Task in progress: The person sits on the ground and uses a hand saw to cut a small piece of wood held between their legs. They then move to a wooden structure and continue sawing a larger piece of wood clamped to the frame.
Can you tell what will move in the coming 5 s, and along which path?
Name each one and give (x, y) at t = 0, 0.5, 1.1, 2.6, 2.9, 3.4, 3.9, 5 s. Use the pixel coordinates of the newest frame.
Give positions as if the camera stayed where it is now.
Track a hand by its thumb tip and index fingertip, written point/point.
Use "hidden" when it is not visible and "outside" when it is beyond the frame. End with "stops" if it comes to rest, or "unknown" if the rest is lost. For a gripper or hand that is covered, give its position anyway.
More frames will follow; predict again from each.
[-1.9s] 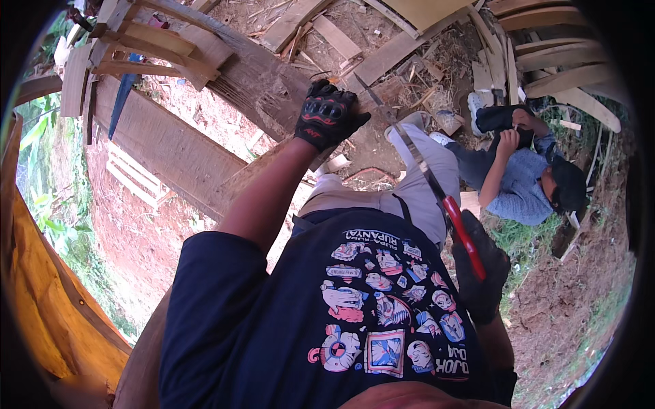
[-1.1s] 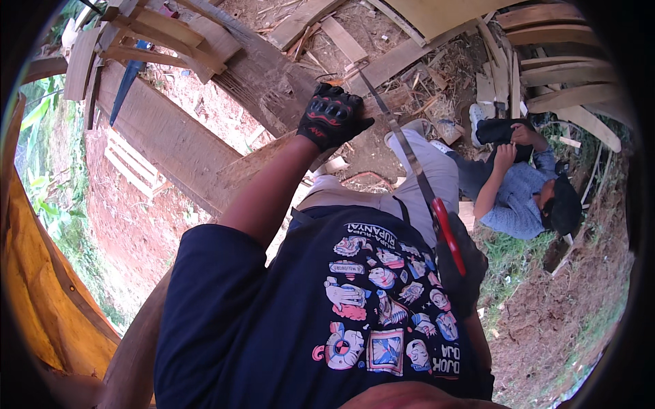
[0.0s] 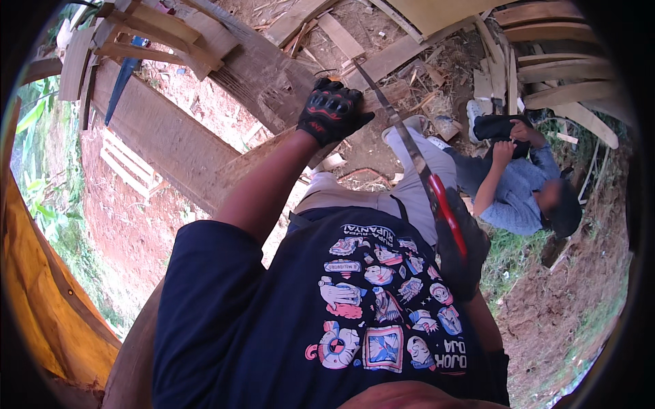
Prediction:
hand saw with red handle: (420, 164) (368, 67) (398, 115) (411, 133) (432, 170) (362, 62) (370, 71) (373, 85)
narrow wooden plank: (276, 144) (277, 144) (277, 142) (279, 141) (280, 142) (281, 141) (296, 139) (296, 148)
left hand: (371, 118)/(354, 105) (371, 112)/(353, 102) (370, 113)/(354, 106) (371, 106)/(351, 98) (373, 108)/(353, 101) (369, 103)/(353, 97) (364, 111)/(361, 100) (362, 120)/(355, 110)
right hand: (438, 218)/(446, 190) (385, 104)/(389, 82) (419, 157)/(424, 131) (430, 187)/(438, 162) (451, 221)/(459, 193) (373, 89)/(375, 68) (383, 106)/(390, 82) (393, 123)/(399, 99)

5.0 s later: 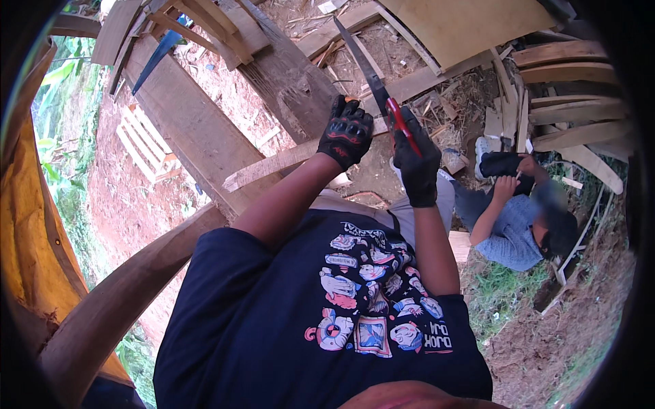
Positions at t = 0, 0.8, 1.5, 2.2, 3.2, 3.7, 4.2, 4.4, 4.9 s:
hand saw with red handle: (383, 98) (409, 151) (411, 161) (409, 135) (398, 128) (371, 74) (410, 160) (378, 99) (456, 179)
right hand: (397, 135)/(406, 114) (423, 202)/(431, 181) (427, 212)/(438, 186) (429, 178)/(436, 154) (415, 176)/(420, 152) (384, 104)/(389, 85) (424, 207)/(433, 186) (391, 125)/(394, 110) (459, 211)/(464, 199)

